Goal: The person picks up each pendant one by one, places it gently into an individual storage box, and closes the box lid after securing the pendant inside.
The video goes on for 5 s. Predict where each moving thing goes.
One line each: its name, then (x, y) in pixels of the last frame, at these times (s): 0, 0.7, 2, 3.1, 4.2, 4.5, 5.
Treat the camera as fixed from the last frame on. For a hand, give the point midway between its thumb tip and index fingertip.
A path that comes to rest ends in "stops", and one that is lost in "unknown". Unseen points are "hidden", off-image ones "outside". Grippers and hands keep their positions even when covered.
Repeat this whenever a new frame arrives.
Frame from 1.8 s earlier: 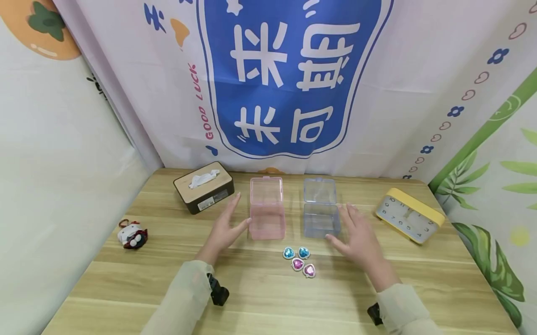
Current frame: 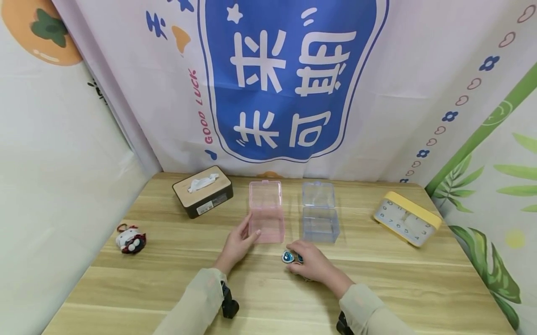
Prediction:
blue heart gem pendant: (288, 258) (288, 257) (291, 253) (294, 239) (279, 228) (277, 225) (271, 222)
right hand: (279, 255) (276, 257) (280, 254) (284, 240) (269, 229) (266, 225) (261, 222)

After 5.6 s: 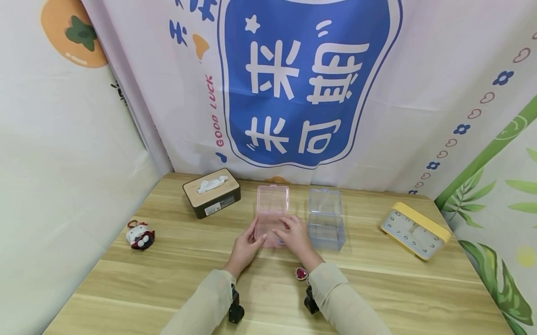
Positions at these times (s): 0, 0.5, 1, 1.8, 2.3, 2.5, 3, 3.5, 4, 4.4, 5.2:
pink heart gem pendant: (300, 274) (300, 274) (300, 274) (300, 274) (300, 274) (300, 272) (302, 272) (302, 273) (302, 272) (304, 268) (304, 253)
right hand: (268, 224) (270, 221) (277, 231) (287, 258) (289, 267) (290, 269) (290, 272) (290, 272) (291, 272) (292, 267) (292, 253)

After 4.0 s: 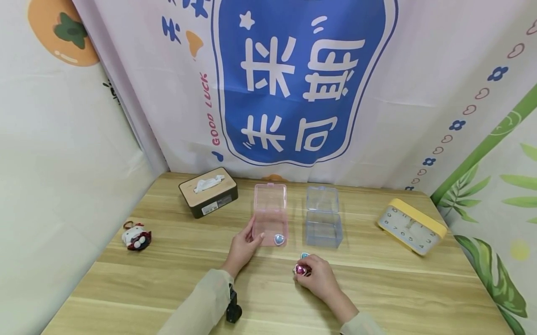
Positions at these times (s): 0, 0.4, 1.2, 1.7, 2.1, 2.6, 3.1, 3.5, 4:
pink heart gem pendant: (300, 270) (302, 266) (302, 251) (297, 243) (292, 238) (288, 233) (282, 228) (280, 224) hidden
right hand: (289, 270) (290, 265) (290, 252) (286, 244) (280, 240) (276, 234) (272, 228) (268, 225) (267, 222)

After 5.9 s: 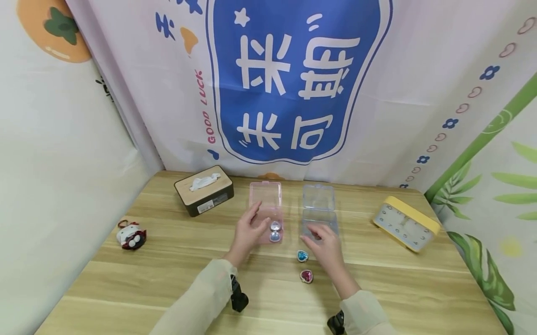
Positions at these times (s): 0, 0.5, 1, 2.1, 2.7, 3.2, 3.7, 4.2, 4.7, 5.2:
pink heart gem pendant: (306, 275) (306, 275) (306, 275) (307, 277) (307, 276) (311, 269) (319, 255) (323, 236) (324, 224) (323, 225)
left hand: (258, 210) (284, 215) (296, 219) (299, 223) stops
right hand: (296, 232) (306, 251) (300, 269) (297, 274) (298, 273) (302, 268) (311, 254) (314, 236) (315, 225) (315, 223)

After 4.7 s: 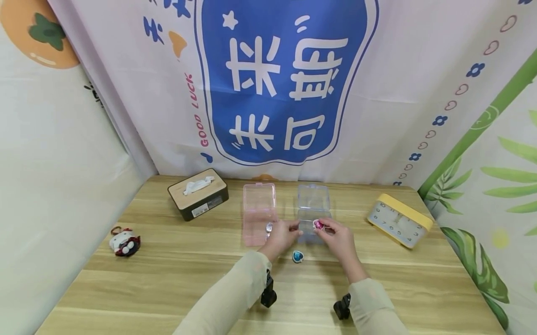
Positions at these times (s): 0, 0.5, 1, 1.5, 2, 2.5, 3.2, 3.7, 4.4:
pink heart gem pendant: (319, 224) (318, 225) (322, 237) stops
right hand: (309, 225) (310, 223) (310, 225) (303, 242) (296, 252) (290, 255) stops

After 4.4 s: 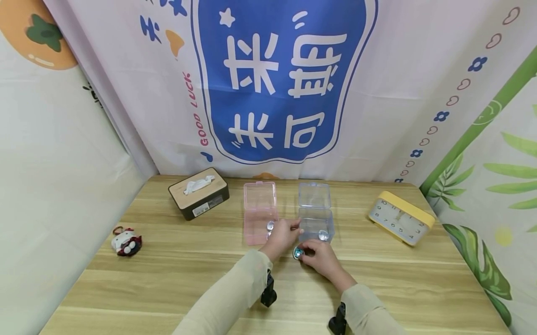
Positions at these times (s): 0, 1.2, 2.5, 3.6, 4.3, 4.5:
blue heart gem pendant: (298, 253) (299, 253) (305, 247) (316, 228) (318, 225) (304, 232)
right hand: (291, 252) (292, 252) (301, 246) (312, 228) (315, 221) (316, 220)

